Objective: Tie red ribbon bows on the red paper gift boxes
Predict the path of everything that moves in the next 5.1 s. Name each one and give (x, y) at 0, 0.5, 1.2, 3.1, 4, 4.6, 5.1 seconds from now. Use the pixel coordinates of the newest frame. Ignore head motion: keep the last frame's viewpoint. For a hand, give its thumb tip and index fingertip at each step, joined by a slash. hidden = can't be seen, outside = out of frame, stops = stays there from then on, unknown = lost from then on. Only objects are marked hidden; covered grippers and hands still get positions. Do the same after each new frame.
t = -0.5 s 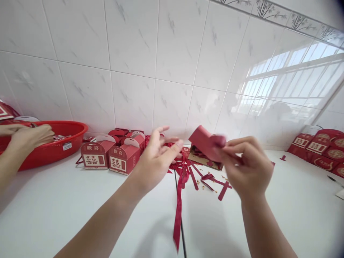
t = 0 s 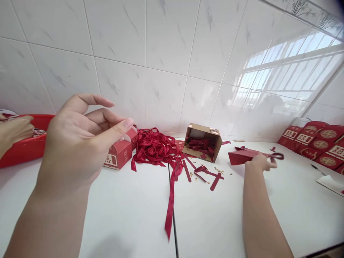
triangular red gift box with window: (248, 156) (235, 152) stops
red gift box with rounded flaps: (118, 153) (118, 153) (112, 154) (142, 181) (140, 181) (131, 179) (144, 184)
red satin ribbon: (171, 201) (171, 201) (171, 201) (167, 168) (159, 169) (184, 132) (170, 163)
left hand: (131, 125)/(114, 107) (101, 116)/(82, 102) (121, 141)/(109, 138) (147, 168)/(150, 165) (151, 162)/(151, 167) (147, 133)/(143, 128) (143, 159)/(137, 148)
right hand: (267, 143)/(267, 145) (255, 134)/(253, 141) (236, 129)/(236, 126) (179, 174)/(183, 179) (167, 173)/(171, 178) (185, 139)/(182, 143) unknown

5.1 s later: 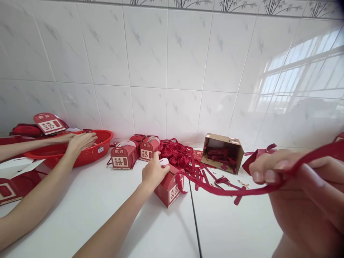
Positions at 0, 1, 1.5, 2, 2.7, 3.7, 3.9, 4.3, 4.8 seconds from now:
red gift box with rounded flaps: (169, 186) (171, 205) (169, 206) (169, 204) (172, 208) (179, 221) (180, 214) stops
red satin ribbon: (191, 167) (175, 207) (174, 207) (169, 196) (174, 200) (180, 203) (181, 200) (178, 200) (176, 200)
left hand: (167, 165)/(162, 155) (163, 186)/(164, 182) (158, 175)/(161, 183) (152, 186)/(145, 191) (162, 186)/(162, 193) (172, 198)/(173, 187) (153, 191)/(152, 191) (151, 199)/(147, 210) (152, 208)/(153, 213)

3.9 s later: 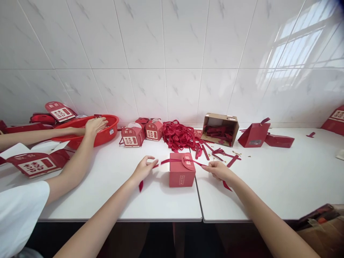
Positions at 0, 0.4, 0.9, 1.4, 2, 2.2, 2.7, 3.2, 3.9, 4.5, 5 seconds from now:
red gift box with rounded flaps: (182, 170) (182, 170) (184, 171) (185, 172) (184, 173) (185, 173) (183, 172) (183, 173) (185, 180) stops
red satin ribbon: (182, 161) (180, 161) (179, 162) (178, 163) (178, 157) (184, 158) (184, 160) (183, 166) (185, 168) (185, 165) (184, 164)
left hand: (160, 157)/(159, 158) (159, 162)/(157, 171) (161, 167)/(161, 172) (161, 168)/(167, 163) (165, 157)/(169, 159) (175, 160)/(178, 159) (167, 162)/(175, 161) (165, 168)/(176, 168) (168, 168)/(178, 171) (157, 178)/(160, 166) (160, 167)/(165, 164)
right hand: (200, 165)/(212, 169) (209, 161)/(208, 170) (202, 170)/(208, 177) (202, 175)/(195, 161) (202, 174)/(194, 160) (204, 170)/(194, 161) (204, 168)/(193, 161) (208, 171)/(194, 166) (208, 167)/(196, 169) (213, 180)/(206, 182) (210, 171)/(207, 167)

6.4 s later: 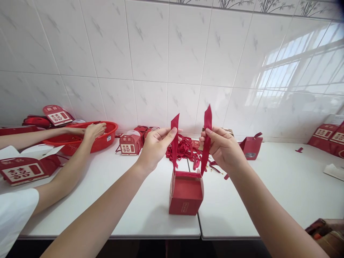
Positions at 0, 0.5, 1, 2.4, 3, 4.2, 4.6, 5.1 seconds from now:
red gift box with rounded flaps: (186, 194) (186, 194) (186, 194) (185, 195) (184, 194) (183, 196) (182, 204) (182, 203)
red satin ribbon: (188, 174) (186, 175) (184, 174) (185, 178) (185, 182) (184, 183) (183, 183) (185, 184)
left hand: (178, 128)/(182, 129) (179, 125)/(184, 128) (192, 146)/(188, 158) (139, 186)/(140, 195) (167, 177)/(162, 178) (175, 183)/(176, 194) (176, 186)/(184, 190) (182, 186)/(189, 193)
right hand: (207, 129)/(208, 130) (208, 126)/(209, 130) (191, 141)/(185, 145) (237, 190)/(239, 199) (212, 180)/(209, 176) (199, 176)/(200, 185) (182, 187)/(181, 191) (188, 192)/(190, 193)

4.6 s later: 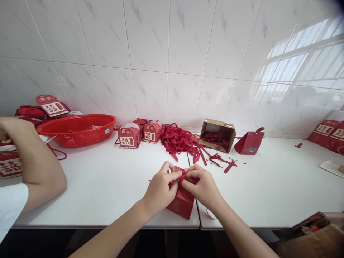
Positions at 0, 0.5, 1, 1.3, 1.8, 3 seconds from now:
red gift box with rounded flaps: (182, 197) (181, 196) (181, 193) (181, 192) (183, 201) (341, 174)
red satin ribbon: (182, 176) (185, 178) (182, 179) (182, 180) (186, 187) outside
left hand: (176, 180)/(184, 183) (181, 180)/(188, 187) (170, 175)/(169, 181) (174, 174)/(167, 181) (171, 183)/(171, 187) (176, 166)/(179, 162)
right hand: (182, 181)/(181, 185) (188, 186)/(189, 187) (197, 182)/(200, 184) (200, 183)/(203, 184) (197, 224)/(194, 176) (235, 192)/(241, 188)

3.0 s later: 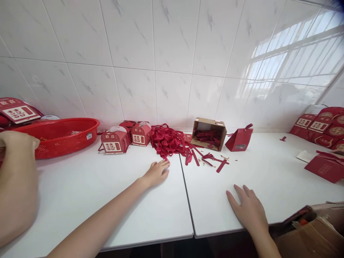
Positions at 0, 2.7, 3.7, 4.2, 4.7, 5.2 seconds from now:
red gift box with rounded flaps and cord: (115, 140) (167, 196) (171, 197) stops
red satin ribbon: hidden (275, 217) (198, 214) (199, 217) stops
left hand: (168, 170)/(171, 165) (153, 192)/(163, 166) (178, 182)/(185, 180) (179, 181)/(183, 182) stops
right hand: (229, 192)/(234, 187) (224, 192)/(216, 188) (188, 181)/(191, 171) (190, 182)/(193, 171) (188, 182)/(191, 172) (188, 179)/(191, 170)

